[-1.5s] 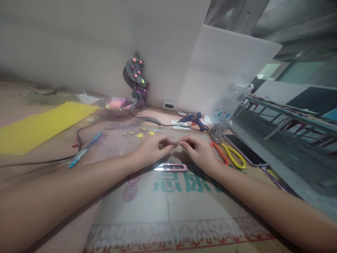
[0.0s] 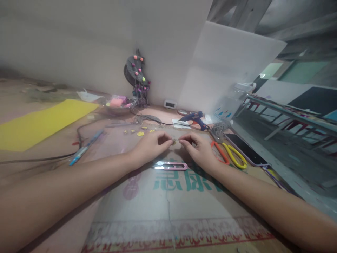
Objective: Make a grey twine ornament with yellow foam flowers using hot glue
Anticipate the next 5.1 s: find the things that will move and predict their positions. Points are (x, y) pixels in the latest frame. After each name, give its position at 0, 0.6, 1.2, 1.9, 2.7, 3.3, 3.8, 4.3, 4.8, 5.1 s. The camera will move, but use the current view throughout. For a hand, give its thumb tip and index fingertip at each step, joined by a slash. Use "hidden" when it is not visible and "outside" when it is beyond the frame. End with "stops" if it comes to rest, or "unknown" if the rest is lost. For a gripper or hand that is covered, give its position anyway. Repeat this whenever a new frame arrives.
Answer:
left hand: (173, 142)/(171, 144) (175, 145)/(174, 148) (176, 148)/(176, 148) (173, 141)/(174, 143) (173, 141)/(174, 143) (176, 147)/(176, 146) (174, 144)/(174, 147) stops

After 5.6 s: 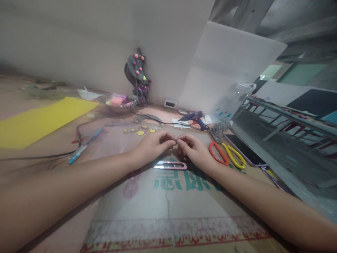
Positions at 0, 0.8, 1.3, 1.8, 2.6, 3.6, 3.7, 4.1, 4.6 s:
left hand: (175, 142)/(175, 144) (175, 140)/(173, 146) (172, 133)/(173, 139) (169, 135)/(165, 145) (172, 143)/(173, 144) (174, 144)/(171, 149) stops

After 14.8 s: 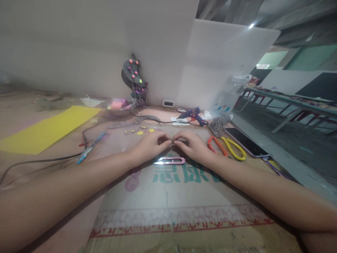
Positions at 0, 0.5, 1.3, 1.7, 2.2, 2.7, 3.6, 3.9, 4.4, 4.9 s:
left hand: (171, 142)/(170, 145) (171, 143)/(171, 144) (171, 143)/(170, 146) (171, 141)/(170, 144) (171, 141)/(170, 145) (171, 137)/(169, 140) (169, 133)/(168, 136) (172, 140)/(172, 143) stops
right hand: (175, 141)/(173, 141) (175, 142)/(174, 142) (175, 141)/(173, 143) (176, 140)/(174, 142) (176, 140)/(173, 140) (176, 141)/(173, 140) (177, 138)/(178, 124) (177, 142)/(171, 133) (176, 143)/(171, 138) (178, 139)/(174, 140)

